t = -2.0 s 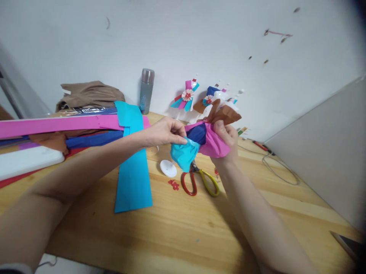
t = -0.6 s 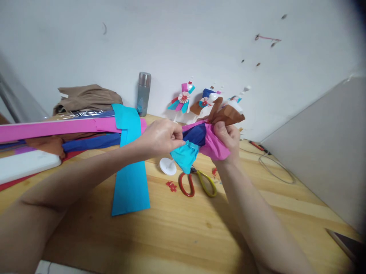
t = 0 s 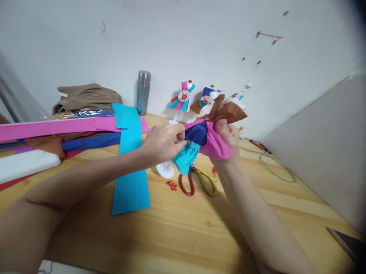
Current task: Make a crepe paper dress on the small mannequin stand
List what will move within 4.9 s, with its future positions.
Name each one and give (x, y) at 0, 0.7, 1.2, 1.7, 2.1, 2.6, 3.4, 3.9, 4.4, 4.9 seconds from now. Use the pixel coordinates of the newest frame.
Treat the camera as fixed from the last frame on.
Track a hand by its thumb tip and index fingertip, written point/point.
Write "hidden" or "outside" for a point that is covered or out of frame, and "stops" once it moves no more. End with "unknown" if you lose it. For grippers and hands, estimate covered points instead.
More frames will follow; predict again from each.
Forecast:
small mannequin in brown, pink and turquoise crepe paper dress: (205, 135) (205, 134) (205, 134) (207, 134) (207, 134) (207, 135) (204, 138) (193, 129) (186, 120) (184, 124)
left hand: (182, 141)/(178, 144) (180, 133)/(180, 139) (186, 146)/(187, 144) (184, 133)/(182, 140) (184, 136)/(184, 140) (184, 137)/(178, 135) (192, 150)/(204, 117) (190, 141)/(194, 130) (186, 131)/(186, 121) (185, 134)/(187, 124)
right hand: (221, 117)/(206, 119) (222, 116)/(209, 118) (224, 116)/(209, 118) (225, 115)/(211, 120) (225, 117)/(211, 118) (226, 119)/(211, 118) (222, 123)/(202, 123) (244, 111)/(205, 118) (206, 122)/(207, 126) (187, 138)/(180, 138)

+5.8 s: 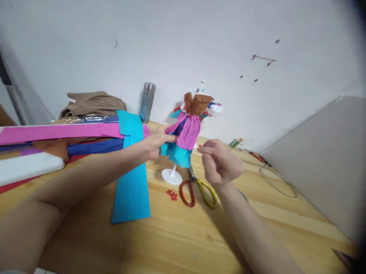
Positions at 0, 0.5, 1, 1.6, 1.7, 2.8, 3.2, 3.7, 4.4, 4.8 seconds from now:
small mannequin in brown, pink and turquoise crepe paper dress: (186, 132) (185, 126) (180, 120) (180, 122) (181, 123) (188, 132) (188, 131) (190, 134) (185, 135) (195, 152)
left hand: (185, 140)/(186, 129) (182, 136)/(185, 125) (180, 129)/(183, 117) (182, 131)/(182, 121) (183, 131)/(181, 121) (187, 142)/(185, 128) (189, 143)/(186, 130) (188, 144)/(192, 134) (184, 136)/(187, 132) (197, 150)/(200, 146)
right hand: (202, 153)/(194, 153) (193, 158)/(192, 152) (199, 148)/(200, 150) (197, 151)/(193, 157) (196, 152)/(192, 159) (188, 150)/(191, 153) (188, 151)/(184, 148) (189, 149)/(184, 146) (201, 146)/(195, 149) (209, 133)/(199, 131)

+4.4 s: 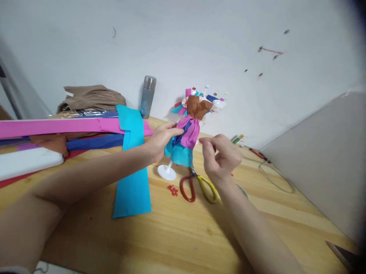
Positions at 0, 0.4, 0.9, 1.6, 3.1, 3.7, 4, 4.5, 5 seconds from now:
small mannequin in brown, pink and turquoise crepe paper dress: (188, 131) (197, 148) (219, 142) (209, 144) (209, 144) (202, 147) stops
left hand: (186, 131)/(189, 128) (199, 146)/(202, 142) (203, 157)/(197, 150) (203, 163)/(193, 156) (190, 158)/(187, 164) (196, 154)/(202, 135) (196, 151)/(195, 146) (192, 160)/(188, 151) (185, 153)/(182, 154)
right hand: (204, 142)/(197, 145) (213, 129)/(202, 126) (242, 120)/(239, 117) (228, 123)/(225, 123) (231, 122)/(225, 122) (216, 126)/(213, 126) (204, 133)/(205, 127) stops

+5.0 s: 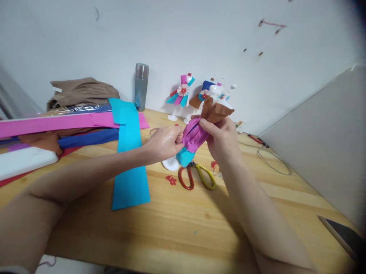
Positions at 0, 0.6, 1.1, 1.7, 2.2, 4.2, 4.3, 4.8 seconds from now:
small mannequin in brown, pink and turquoise crepe paper dress: (196, 135) (195, 135) (187, 134) (185, 135) (186, 136) (175, 117) (175, 117) (185, 133)
left hand: (181, 143)/(177, 144) (174, 150)/(169, 150) (190, 141)/(189, 138) (191, 142)/(191, 137) (190, 143)/(188, 140) (184, 118)/(183, 119) (185, 120)/(184, 119) (193, 141)/(191, 135)
right hand: (197, 120)/(202, 115) (198, 120)/(202, 115) (196, 121)/(195, 116) (188, 127)/(189, 112) (191, 125)/(188, 121) (183, 140)/(180, 142) (180, 140)/(178, 141) (192, 120)/(190, 116)

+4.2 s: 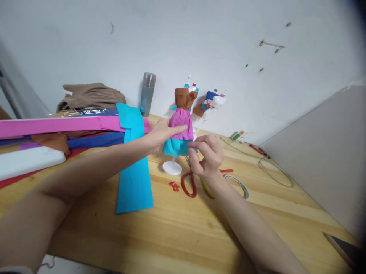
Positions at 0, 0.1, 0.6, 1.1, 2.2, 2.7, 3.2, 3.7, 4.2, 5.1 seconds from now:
small mannequin in brown, pink and turquoise crepe paper dress: (181, 124) (181, 124) (190, 140) (209, 132) (222, 136) (225, 137) (203, 133) (206, 132) (208, 131) (216, 131)
left hand: (191, 126)/(189, 126) (192, 128)/(190, 127) (198, 148)/(196, 142) (197, 155)/(193, 143) (200, 149)/(198, 151) (196, 155)/(188, 165) (194, 159)/(188, 154) (192, 153)/(186, 151) (195, 153)/(192, 142) (182, 144)/(185, 135)
right hand: (189, 147)/(186, 148) (185, 147)/(183, 148) (199, 129)/(196, 124) (222, 121)/(223, 119) (241, 124)/(223, 117) (241, 126)/(224, 118) (211, 124)/(209, 127) (214, 122)/(211, 127) (215, 121)/(212, 126) (234, 119)/(224, 127)

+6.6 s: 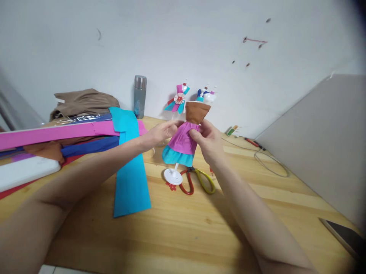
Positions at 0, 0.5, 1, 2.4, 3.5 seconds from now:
small mannequin in brown, pink and turquoise crepe paper dress: (185, 138) (165, 133) (166, 138) (168, 136) (170, 137)
left hand: (184, 130)/(190, 127) (174, 112)/(170, 123) (174, 116)/(171, 127) (176, 119)/(175, 123) (163, 152)/(172, 142)
right hand: (188, 129)/(189, 121) (175, 145)/(180, 135) (173, 148)/(171, 152) (182, 138)/(180, 133) (161, 162)/(161, 158)

